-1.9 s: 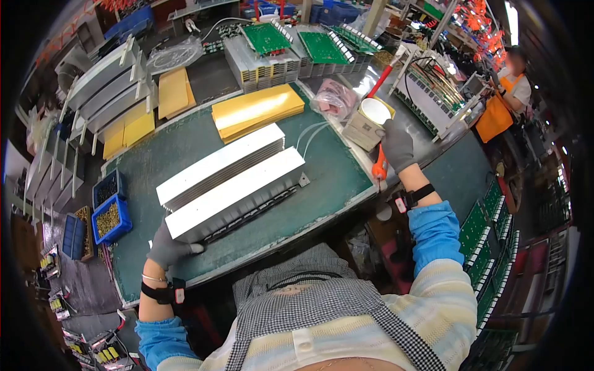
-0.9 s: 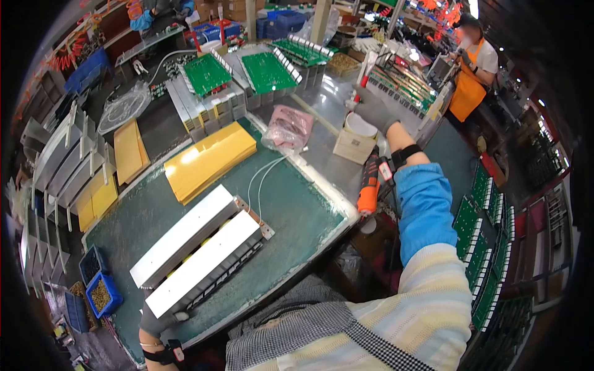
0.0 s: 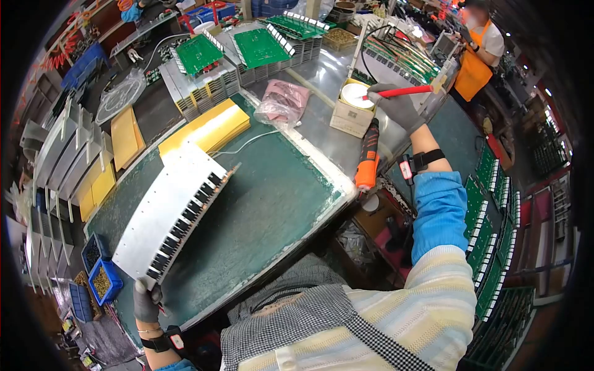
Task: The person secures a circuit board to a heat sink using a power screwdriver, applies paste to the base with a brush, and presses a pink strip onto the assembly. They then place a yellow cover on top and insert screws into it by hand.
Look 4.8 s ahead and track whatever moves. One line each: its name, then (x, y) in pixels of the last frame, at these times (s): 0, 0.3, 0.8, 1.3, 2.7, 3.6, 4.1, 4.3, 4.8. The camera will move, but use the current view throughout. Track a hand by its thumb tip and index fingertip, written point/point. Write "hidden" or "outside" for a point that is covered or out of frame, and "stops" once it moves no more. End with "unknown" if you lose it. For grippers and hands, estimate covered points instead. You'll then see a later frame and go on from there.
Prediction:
aluminium heat sink and circuit board assembly: (172, 213) (167, 207) (165, 204) (152, 221) (155, 226) (167, 220) (160, 224) (158, 229) (157, 232)
red-handled brush: (404, 91) (388, 110) (391, 130) (106, 202) (94, 186) (179, 103) (149, 145) (110, 224) (109, 228)
left hand: (137, 280)/(153, 271) (129, 273)/(148, 264) (135, 270)/(155, 278) (136, 268)/(153, 262) (142, 268)/(151, 260) (146, 274)/(154, 264) stops
right hand: (370, 96)/(368, 93) (367, 108)/(367, 97) (371, 112)/(370, 101) (103, 221)/(99, 199) (102, 229)/(106, 212) (163, 148)/(170, 133) (138, 175)/(142, 162) (109, 247)/(109, 232) (109, 253)/(108, 243)

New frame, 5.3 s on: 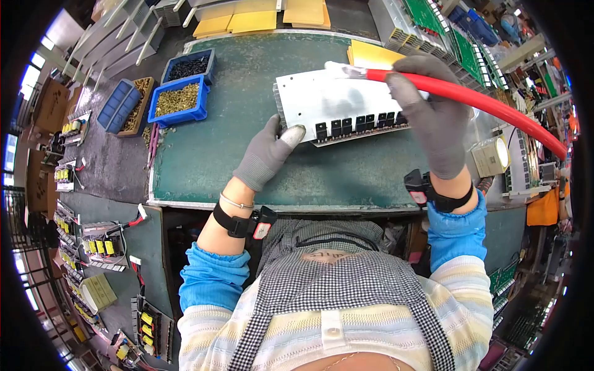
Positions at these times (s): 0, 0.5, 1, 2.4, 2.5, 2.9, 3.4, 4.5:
aluminium heat sink and circuit board assembly: (349, 106) (347, 108) (355, 111) (360, 111) (360, 109) (360, 112) (370, 136) (365, 131)
red-handled brush: (450, 91) (454, 97) (485, 115) (498, 120) (501, 123) (511, 136) (530, 169) (530, 172)
left hand: (302, 129)/(282, 120) (301, 131)/(286, 120) (304, 136)/(293, 122) (302, 137)/(290, 128) (302, 138)/(290, 128) (298, 142)/(287, 143) (331, 190)/(311, 126) (298, 168)/(311, 123)
right hand: (390, 79)/(397, 72) (391, 84)/(402, 79) (434, 90)/(438, 89) (464, 99)/(469, 97) (467, 99)/(471, 97) (483, 110)/(488, 107) (518, 158)/(518, 156) (524, 156)/(527, 147)

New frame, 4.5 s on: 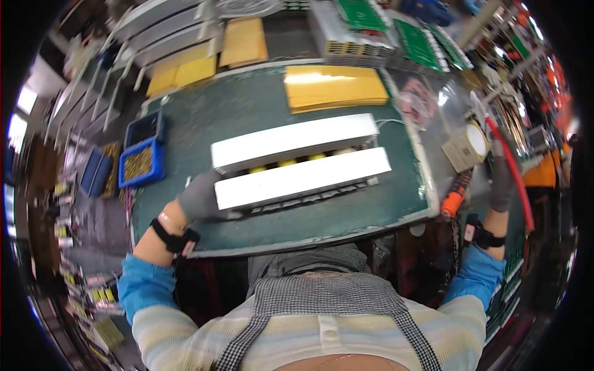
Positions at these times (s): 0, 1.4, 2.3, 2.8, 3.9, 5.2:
aluminium heat sink and circuit board assembly: (299, 165) (302, 200) (305, 201) (302, 200) (305, 202) (308, 196)
red-handled brush: (509, 158) (237, 137) (315, 115) (235, 136) (355, 105) hidden
left hand: (239, 215)/(243, 171) (238, 224)/(213, 180) (241, 221)/(216, 183) (239, 222)/(213, 182) (242, 226)/(230, 190) (240, 223)/(243, 197)
right hand: (497, 142)/(499, 130) (219, 145)/(236, 142) (301, 128)/(312, 122) (217, 136)/(235, 144) (342, 110)/(352, 112) (520, 102)/(518, 97)

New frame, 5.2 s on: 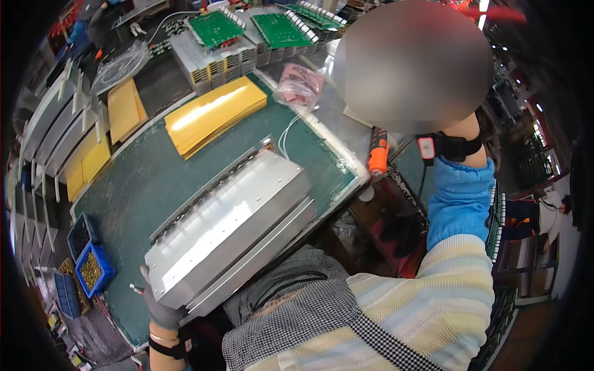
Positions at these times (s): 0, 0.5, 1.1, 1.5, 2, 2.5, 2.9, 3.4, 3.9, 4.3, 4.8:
aluminium heat sink and circuit board assembly: (230, 230) (221, 239) (250, 226) (259, 228) (258, 231) (251, 233) (253, 231) (246, 230) (229, 230) (205, 214) (195, 213)
red-handled brush: hidden hidden hidden (227, 153) (250, 116) (291, 93) (257, 116) (302, 83) (309, 65) (434, 59) (413, 65)
left hand: (187, 284)/(177, 260) (171, 284)/(166, 259) (191, 289)/(182, 269) (196, 293)/(187, 271) (197, 291)/(186, 267) (190, 294)/(182, 266) (199, 293)/(186, 267) (194, 292)/(183, 266) (194, 291)/(182, 263) (191, 286)/(176, 267) (189, 282)/(169, 244)
right hand: (388, 26)/(386, 23) (379, 90)/(379, 85) (382, 70)/(371, 57) (198, 162)/(203, 157) (232, 141)/(233, 135) (277, 111)/(277, 106) (233, 151)/(243, 147) (283, 104)/(283, 101) (297, 86)/(296, 90) (450, 55)/(446, 42) (417, 64)/(413, 58)

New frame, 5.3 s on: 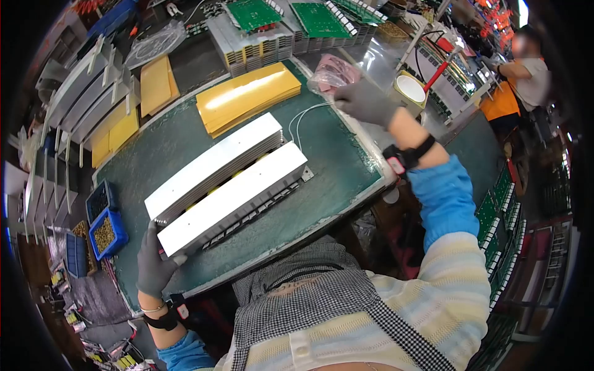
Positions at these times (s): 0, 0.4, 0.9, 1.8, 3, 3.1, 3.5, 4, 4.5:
clear plastic bag of pink strips: (334, 75) (333, 70) (334, 77) (335, 81) (342, 75) (343, 77) (343, 81) (353, 95) (344, 98)
left hand: (189, 259)/(155, 219) (174, 265)/(146, 238) (178, 257)/(154, 233) (174, 258)/(152, 236) (331, 94)/(321, 89) (319, 98)/(321, 93) (337, 86)/(333, 88) (341, 88)/(324, 69) (292, 179)/(285, 150)
right hand: (343, 105)/(340, 100) (326, 72)/(327, 69) (341, 95)/(336, 87) (349, 72)/(346, 69) (350, 86)/(346, 85) (350, 91)/(347, 90) (361, 75)/(357, 74) (369, 85)/(367, 83) (361, 77)/(360, 73)

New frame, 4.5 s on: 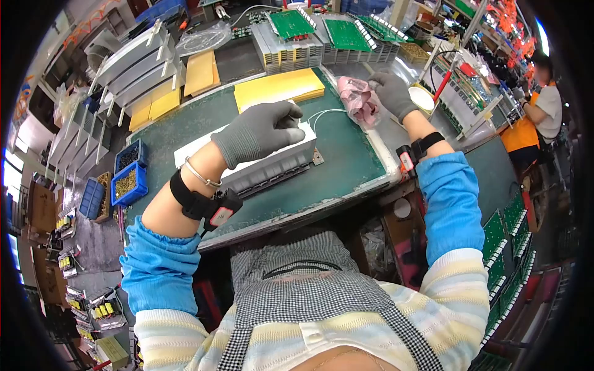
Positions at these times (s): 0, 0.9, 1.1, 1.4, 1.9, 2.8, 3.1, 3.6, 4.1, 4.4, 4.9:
pink strip: hidden (370, 95) (385, 80) (427, 72) (332, 223) (255, 242) (282, 247) (342, 285) (383, 251) (371, 241) (396, 251)
left hand: (298, 136)/(297, 119) (379, 133)/(371, 110) (376, 125)/(360, 106) (385, 130)/(378, 120) (345, 179)/(391, 183) (205, 269)/(213, 263) (237, 271)/(241, 267) (305, 278)/(310, 240) (393, 265)/(397, 261) (341, 263)/(348, 259) (325, 258)/(330, 244)
right hand: (372, 81)/(372, 78) (387, 74)/(376, 81) (410, 59)/(400, 65) (460, 60)/(445, 60) (402, 179)/(390, 136) (316, 212)/(300, 170) (331, 227)/(310, 192) (379, 292)/(346, 242) (414, 265)/(404, 196) (433, 231)/(424, 166) (442, 250)/(430, 186)

